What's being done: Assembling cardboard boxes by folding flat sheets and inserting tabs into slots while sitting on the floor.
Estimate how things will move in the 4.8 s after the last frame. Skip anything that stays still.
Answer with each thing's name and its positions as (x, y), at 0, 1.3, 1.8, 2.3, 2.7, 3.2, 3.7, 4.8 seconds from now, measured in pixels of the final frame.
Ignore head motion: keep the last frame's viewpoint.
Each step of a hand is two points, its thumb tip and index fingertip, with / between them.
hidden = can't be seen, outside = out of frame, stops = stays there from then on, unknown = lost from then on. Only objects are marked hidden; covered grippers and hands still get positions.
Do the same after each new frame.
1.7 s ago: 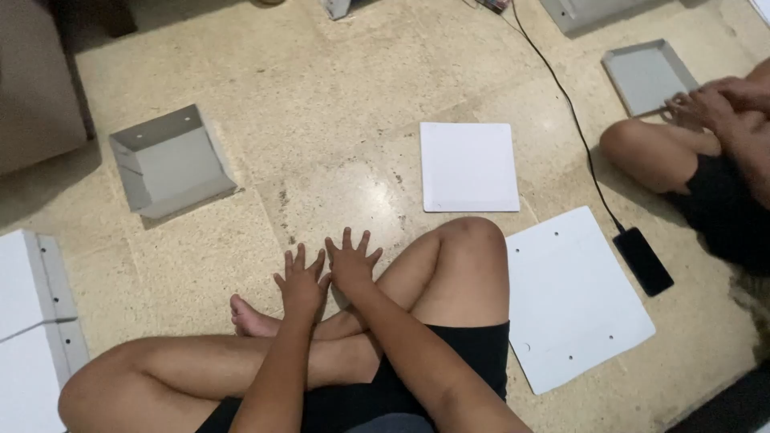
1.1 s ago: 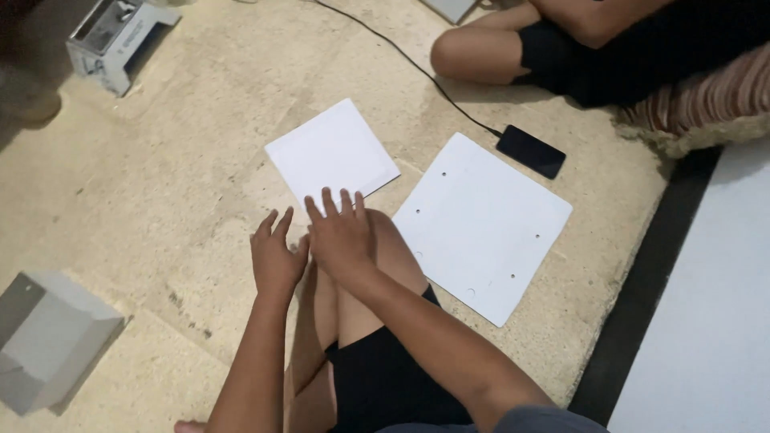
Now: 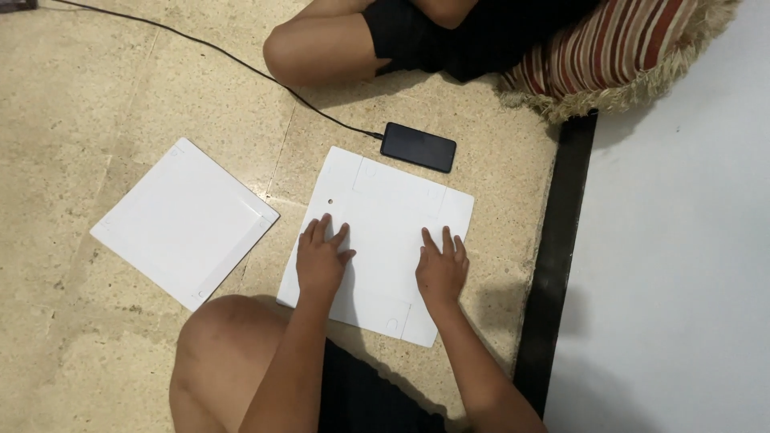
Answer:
large white and gray die-cut cardboard sheet: (377, 245) (373, 242) (384, 242) (385, 245) (381, 246) (381, 243) (379, 244) outside
left hand: (353, 252)/(346, 228) (330, 239)/(304, 215) (319, 233)/(308, 229) (310, 228)/(309, 229) (312, 227)/(311, 226) (312, 228)/(312, 224) (307, 224)/(307, 221) outside
right hand: (424, 248)/(424, 232) (423, 247)/(455, 224) (452, 240)/(471, 238) (465, 237)/(471, 240) (466, 239)/(472, 239) (460, 239)/(477, 230) (465, 232)/(477, 226) outside

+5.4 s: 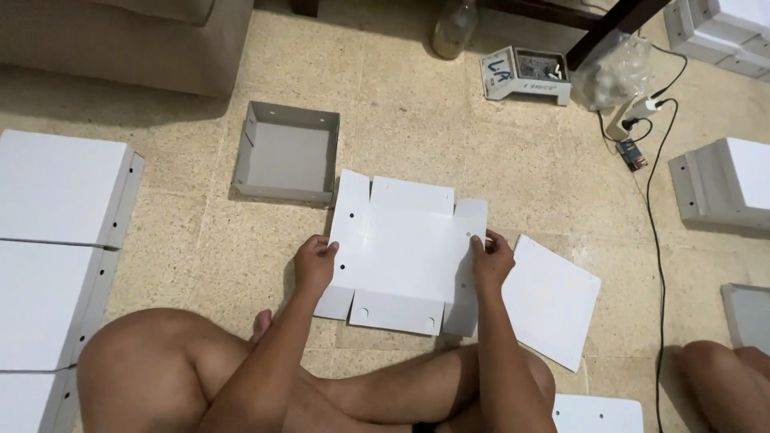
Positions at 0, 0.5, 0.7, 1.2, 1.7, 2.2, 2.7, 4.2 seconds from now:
open gray cardboard box: (288, 153) (288, 153) (288, 153) (288, 153) (288, 153) (288, 153) (288, 153) (271, 146)
left hand: (334, 246)/(332, 245) (338, 256)/(326, 247) (342, 255)/(334, 244) (381, 283)/(366, 248) (386, 293)/(369, 249) (386, 305)/(377, 261) (387, 307)/(378, 262) (265, 186)/(274, 184)
right hand: (476, 240)/(486, 233) (455, 248)/(480, 238) (455, 249)/(474, 238) (420, 255)/(425, 236) (421, 263)/(429, 243) (441, 290)/(460, 272) (444, 294)/(465, 275) (447, 286)/(458, 275)

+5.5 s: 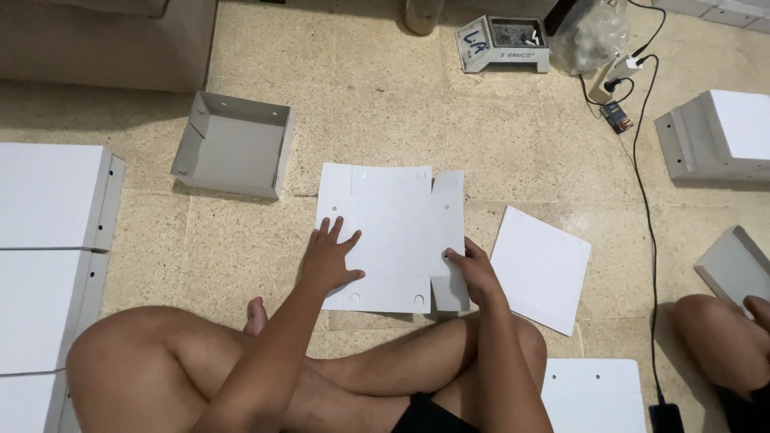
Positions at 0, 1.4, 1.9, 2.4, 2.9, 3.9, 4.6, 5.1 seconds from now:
left hand: (365, 275)/(359, 234) (328, 259)/(325, 249) (363, 271)/(358, 241) (368, 279)/(365, 252) (392, 288)/(395, 245) (395, 281)/(396, 245) (414, 278)/(404, 245) (412, 287)/(409, 238)
right hand: (451, 251)/(457, 238) (345, 284)/(336, 267) (393, 267)/(405, 241) (414, 270)/(424, 248) (443, 270)/(449, 249) (435, 265)/(459, 235) (410, 276)/(412, 252) (411, 278)/(424, 246)

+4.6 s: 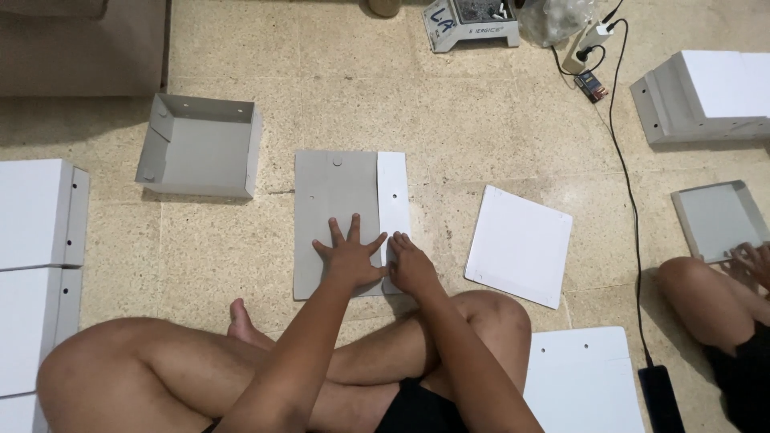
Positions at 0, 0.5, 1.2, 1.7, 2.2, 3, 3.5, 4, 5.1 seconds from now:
left hand: (392, 268)/(382, 235) (391, 277)/(386, 227) (389, 279)/(386, 226) (391, 278)/(388, 225) (390, 279)/(387, 226) (388, 279)/(385, 225) (362, 267)/(345, 233) (328, 265)/(307, 246) (392, 294)/(373, 258)
right hand: (391, 265)/(392, 240) (392, 267)/(404, 234) (405, 206)/(406, 183) (409, 284)/(415, 250) (407, 263)/(413, 241) (396, 233)/(401, 209) (388, 265)/(400, 236) stops

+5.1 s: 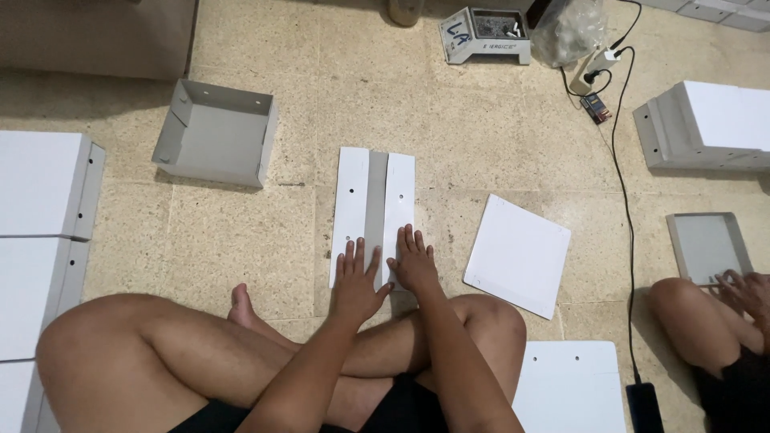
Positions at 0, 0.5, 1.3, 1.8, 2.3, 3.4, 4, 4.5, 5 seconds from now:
large white and gray die-cut cardboard sheet: (374, 220) (373, 223) (375, 219) (373, 220) (374, 215) (375, 217) (375, 219) (352, 221) (347, 236)
left hand: (392, 283)/(377, 249) (383, 290)/(376, 256) (399, 274)/(371, 235) (393, 292)/(372, 256) (383, 288)/(375, 247) (391, 280)/(389, 251) (389, 282)/(389, 252) (361, 273)/(355, 243) (319, 281)/(337, 257)
right hand: (389, 257)/(402, 231) (378, 262)/(379, 235) (338, 259)/(340, 232) (331, 215)/(335, 191) (327, 172)/(343, 150) (390, 287)/(404, 240) (389, 283)/(405, 241) (354, 289)/(368, 272) (411, 260)/(431, 243)

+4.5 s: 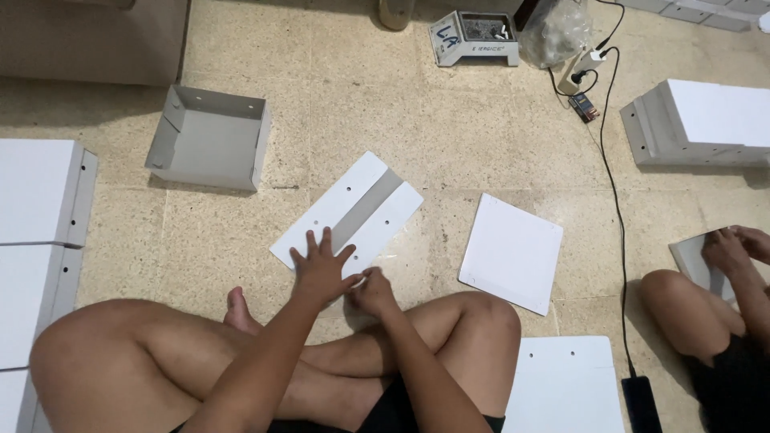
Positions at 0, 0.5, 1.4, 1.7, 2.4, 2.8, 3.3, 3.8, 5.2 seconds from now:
large white and gray die-cut cardboard sheet: (349, 225) (345, 240) (344, 241) (345, 242) (343, 244) (343, 244) (342, 243) (347, 256) (349, 241)
left hand: (358, 277)/(353, 247) (317, 285)/(335, 261) (339, 272)/(335, 263) (340, 269)/(351, 251) (340, 272)/(353, 251) (341, 272)/(354, 252) (352, 269)/(348, 251) (358, 303)/(353, 274) (350, 266)/(374, 204)
right hand: (353, 292)/(366, 276) (408, 263)/(428, 246) (408, 261)/(422, 250) (407, 261)/(422, 251) (409, 258)/(421, 247) (407, 259)/(418, 244) (406, 261)/(417, 243) (415, 254)/(430, 249) (408, 256)/(428, 252)

